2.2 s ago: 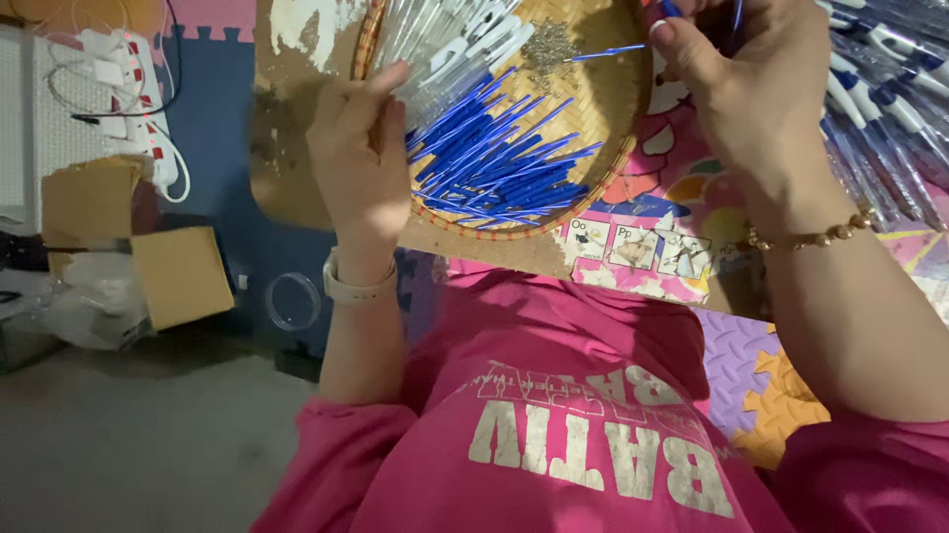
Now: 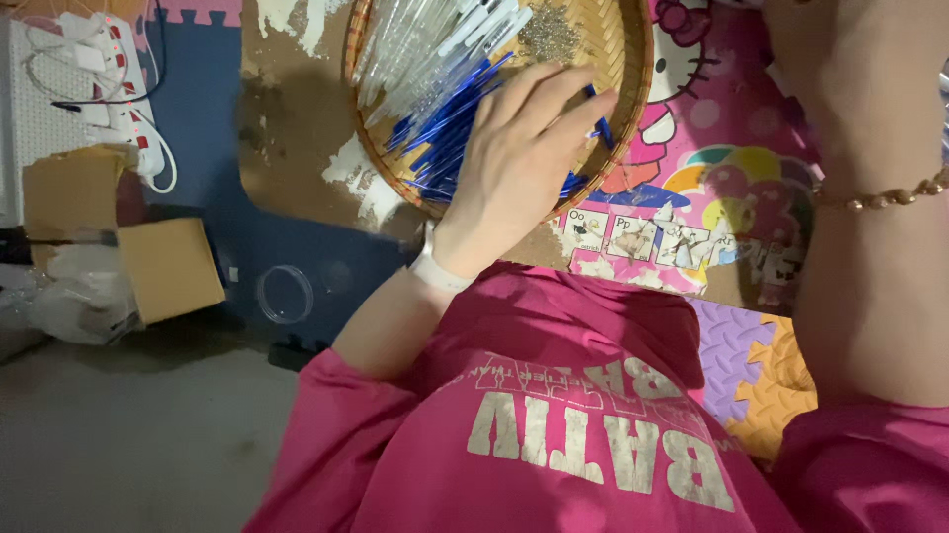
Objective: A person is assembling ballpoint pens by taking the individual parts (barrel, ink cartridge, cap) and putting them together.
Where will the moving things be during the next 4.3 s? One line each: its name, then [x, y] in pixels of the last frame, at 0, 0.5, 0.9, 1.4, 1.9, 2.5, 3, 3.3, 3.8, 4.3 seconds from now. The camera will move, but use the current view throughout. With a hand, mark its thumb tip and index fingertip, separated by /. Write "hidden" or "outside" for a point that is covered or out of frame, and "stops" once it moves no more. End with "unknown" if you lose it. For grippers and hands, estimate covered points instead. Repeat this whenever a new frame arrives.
clear pen with white clip: hidden hidden hidden [633, 89] [593, 75] [593, 88] [586, 78] [582, 82] [591, 114] [600, 110]
thin blue rod: hidden hidden hidden [768, 37] [623, 57] [613, 90] [644, 66] [664, 50] [701, 20] [712, 14]
blue pen plunger cap: hidden hidden hidden hidden hidden [619, 6] outside outside hidden hidden
left hand: [578, 134]/[606, 103] [591, 160]/[585, 147] [589, 146]/[598, 120] [599, 149]/[610, 87] [569, 145]/[571, 77] [571, 158]/[573, 94] [569, 151]/[570, 93] [576, 143]/[573, 88] [556, 153]/[574, 104] [553, 165]/[573, 123]

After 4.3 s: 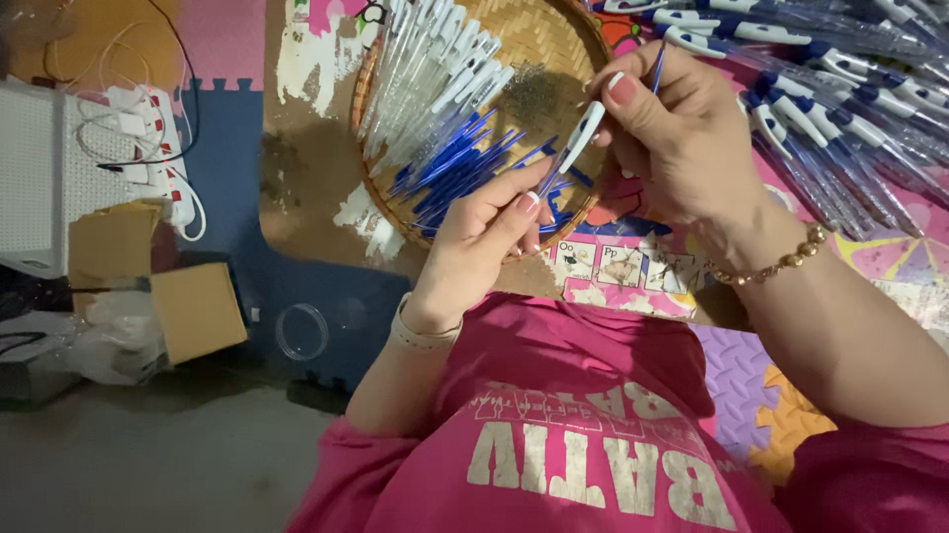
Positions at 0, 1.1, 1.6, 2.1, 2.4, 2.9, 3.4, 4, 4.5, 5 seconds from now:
clear pen with white clip: [571, 152] [563, 169] [563, 167] [564, 149] [558, 147] [544, 155] [542, 113] [480, 107] [439, 104] hidden
thin blue ink refill: hidden hidden hidden hidden hidden hidden hidden [571, 109] [588, 80] [604, 67]
thin blue rod: [657, 68] [658, 81] [660, 86] [677, 65] [679, 66] [680, 67] [682, 67] [687, 75] hidden hidden
blue pen plunger cap: hidden hidden hidden [604, 94] [611, 81] [639, 60] [632, 58] [614, 88] [654, 60] hidden
left hand: [533, 202]/[552, 164] [533, 206]/[571, 178] [536, 207]/[562, 172] [526, 191]/[540, 149] [515, 184]/[536, 147] [510, 183]/[535, 154] [518, 115]/[543, 106] [445, 96]/[479, 90] [409, 107]/[434, 88] [377, 112]/[381, 85]
right hand: [610, 77]/[607, 94] [600, 103]/[600, 115] [595, 98]/[606, 117] [612, 74]/[620, 93] [622, 66]/[617, 85] [675, 29]/[640, 54] [623, 61]/[620, 83] [599, 103]/[620, 93] [645, 74]/[671, 83] [677, 48]/[686, 73]

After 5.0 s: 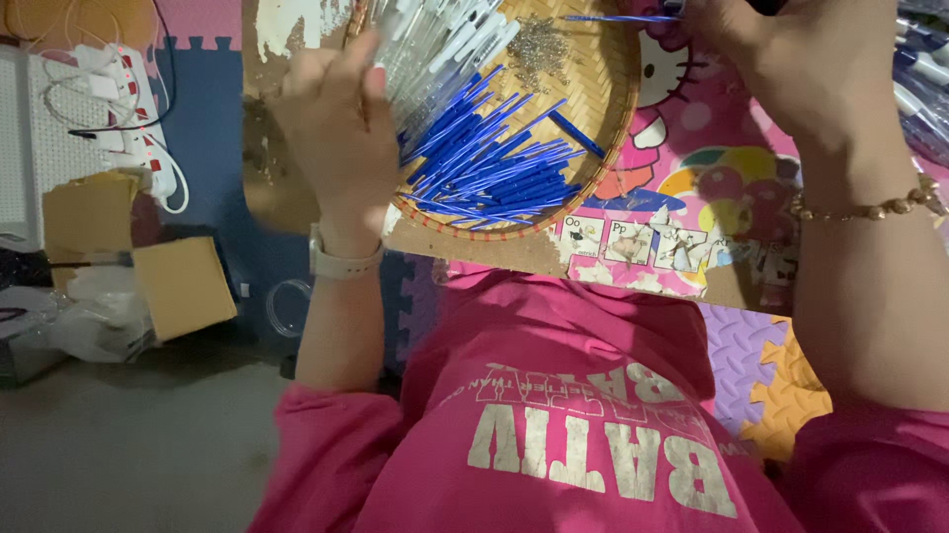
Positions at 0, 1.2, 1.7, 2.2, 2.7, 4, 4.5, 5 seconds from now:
thin blue ink refill: [623, 19] [592, 71] [597, 106] hidden hidden hidden hidden hidden
blue pen plunger cap: hidden [659, 65] [651, 91] hidden hidden hidden hidden hidden
left hand: [370, 67]/[373, 36] [549, 63]/[554, 55] [501, 33]/outside [467, 123]/[469, 94] [554, 192]/[571, 172] [554, 163]/[558, 119] [560, 170]/[555, 120] [565, 164]/[557, 116]
right hand: outside/[715, 27] [650, 75]/[634, 69] [647, 110]/[628, 105] [658, 113]/[633, 51] outside/[748, 5] [588, 100]/[585, 80] [591, 109]/[591, 93] [590, 102]/[585, 92]

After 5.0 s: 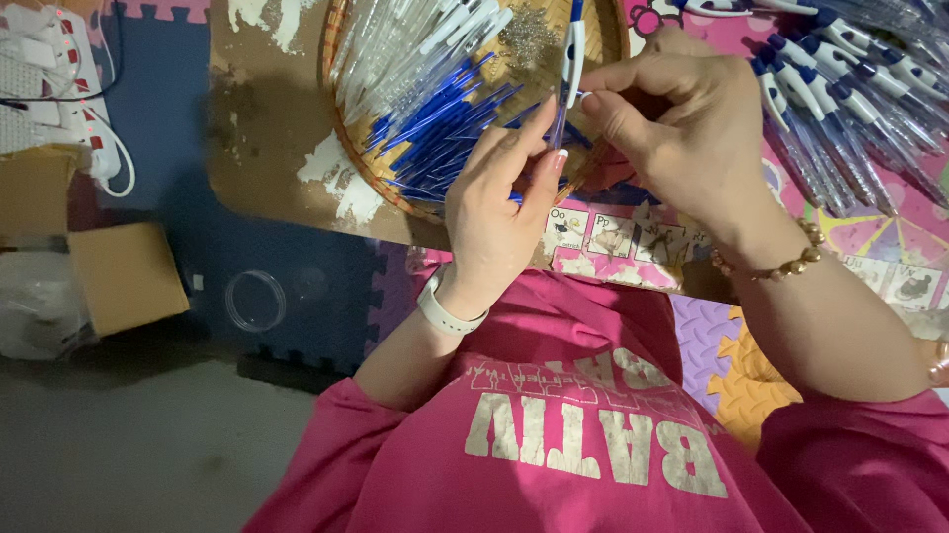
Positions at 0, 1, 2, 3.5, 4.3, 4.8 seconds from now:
clear pen with white clip: [568, 92] [557, 93] [552, 89] [520, 18] [387, 41] hidden
thin blue ink refill: hidden hidden hidden [616, 16] [588, 37] [595, 46]
thin blue rod: [581, 95] [576, 96] [568, 95] [724, 4] [723, 22] [726, 25]
blue pen plunger cap: [577, 9] [556, 12] [549, 7] outside hidden hidden
left hand: [556, 153]/[552, 104] [558, 159]/[541, 93] [554, 157]/[539, 99] outside [390, 64]/[382, 33] [556, 60]/[551, 53]
right hand: [584, 92]/[579, 81] [582, 98]/[568, 93] [571, 96]/[571, 99] [650, 6]/[672, 25] [645, 1]/[643, 20] [642, 3]/[666, 31]

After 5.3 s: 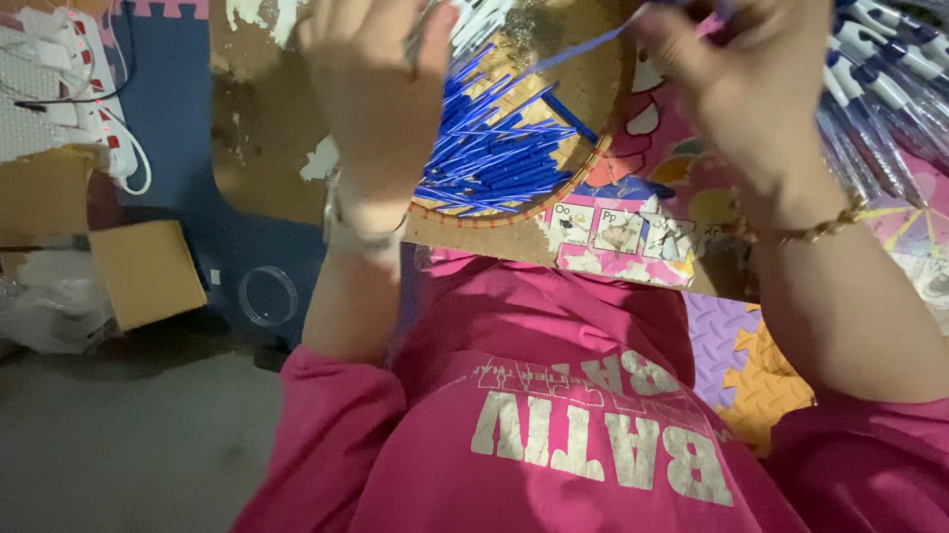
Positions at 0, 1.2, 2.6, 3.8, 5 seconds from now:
clear pen with white clip: hidden hidden [570, 80] [530, 106] [410, 65]
left hand: [443, 10]/[439, 1] [556, 133]/[563, 91] [561, 147]/[555, 98] [507, 150]/[523, 115] [375, 85]/[379, 52]
right hand: [630, 7]/[654, 12] outside [588, 81]/[584, 95] outside outside/[670, 1]

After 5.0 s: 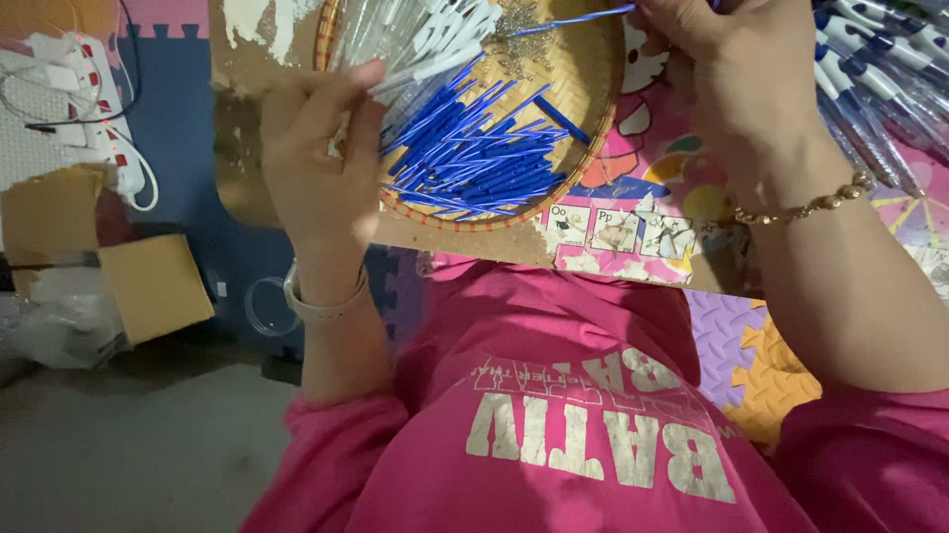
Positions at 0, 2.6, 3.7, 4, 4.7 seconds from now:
clear pen with white clip: hidden hidden [540, 105] [543, 110] [554, 121]
left hand: [370, 99]/[372, 67] [499, 124]/[503, 93] [548, 148]/[529, 84] [550, 158]/[537, 92] [557, 165]/[546, 96]
right hand: outside/[656, 8] outside [568, 96]/[560, 96] [573, 95]/[565, 95] [574, 102]/[574, 103]

